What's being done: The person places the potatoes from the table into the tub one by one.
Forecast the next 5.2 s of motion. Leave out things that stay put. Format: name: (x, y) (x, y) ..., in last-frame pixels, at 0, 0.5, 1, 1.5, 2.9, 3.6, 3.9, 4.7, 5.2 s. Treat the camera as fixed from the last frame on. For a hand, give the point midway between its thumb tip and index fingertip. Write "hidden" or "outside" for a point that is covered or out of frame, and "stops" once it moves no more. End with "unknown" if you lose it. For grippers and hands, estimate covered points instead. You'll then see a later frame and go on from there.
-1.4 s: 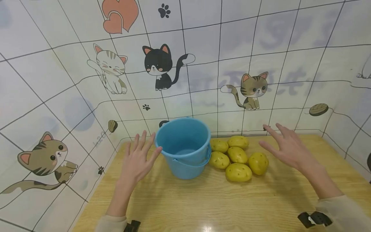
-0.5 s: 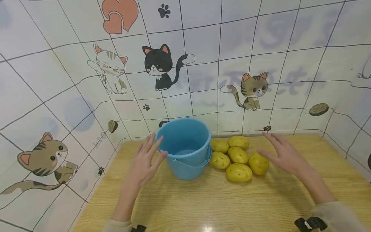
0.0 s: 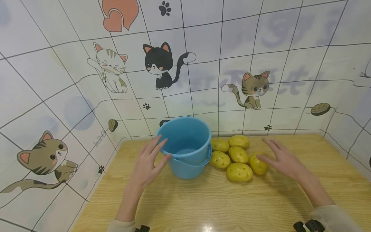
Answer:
yellow potato: (259, 164) (259, 164) (259, 164) (259, 162) (254, 147) (244, 138) (239, 136) (219, 130) (205, 130)
left hand: (171, 149) (174, 152) (176, 154) stops
right hand: (263, 147) (261, 153) (258, 160) (258, 163) (256, 147) (245, 139) (240, 136) (221, 131) (206, 131)

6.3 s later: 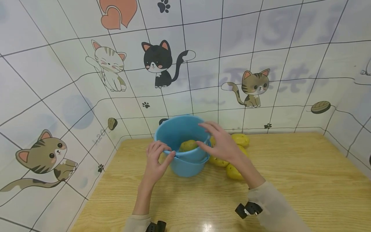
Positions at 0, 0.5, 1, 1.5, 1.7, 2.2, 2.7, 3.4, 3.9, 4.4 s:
right hand: (201, 134) (210, 135) (217, 141) (224, 145) (224, 148) (230, 156) (235, 162) (237, 169) (238, 171) (238, 166)

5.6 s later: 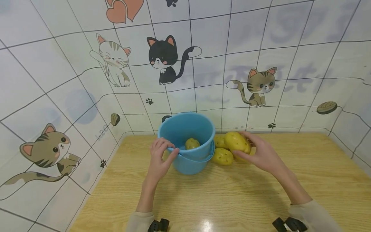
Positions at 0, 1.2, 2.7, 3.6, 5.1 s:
yellow potato: (237, 142) (221, 129) (198, 129) (192, 144) (192, 144)
right hand: (238, 143) (224, 129) (199, 129) (212, 127) (231, 136)

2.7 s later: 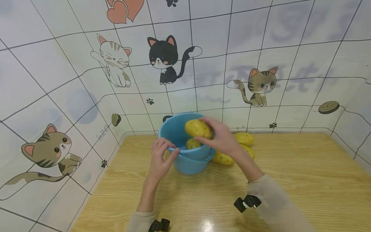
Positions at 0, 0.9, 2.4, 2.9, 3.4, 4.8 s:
yellow potato: (198, 130) (192, 144) stops
right hand: (200, 129) (213, 127) (231, 136) (235, 138) (238, 142) (241, 151)

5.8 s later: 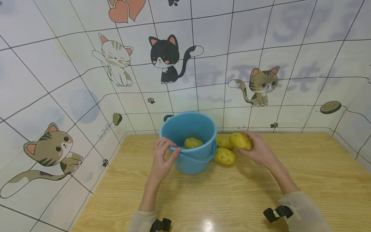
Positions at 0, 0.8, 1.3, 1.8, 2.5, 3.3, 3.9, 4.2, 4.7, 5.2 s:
yellow potato: (241, 142) (235, 133) (229, 130) (219, 127) (203, 128) hidden hidden hidden hidden hidden
right hand: (242, 141) (236, 132) (231, 130) (221, 127) (203, 129) (196, 134) (202, 135) (207, 135) (215, 136) (221, 137)

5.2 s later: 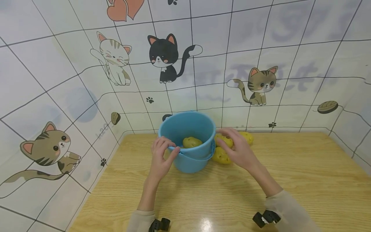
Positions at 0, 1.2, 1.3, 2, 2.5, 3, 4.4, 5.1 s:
yellow potato: (222, 156) (222, 156) (222, 156) (222, 155) (222, 155) (223, 155) (232, 137) (229, 126)
right hand: (220, 137) (227, 146) (226, 148) (223, 153) (223, 154) (224, 155) (236, 138) (232, 127)

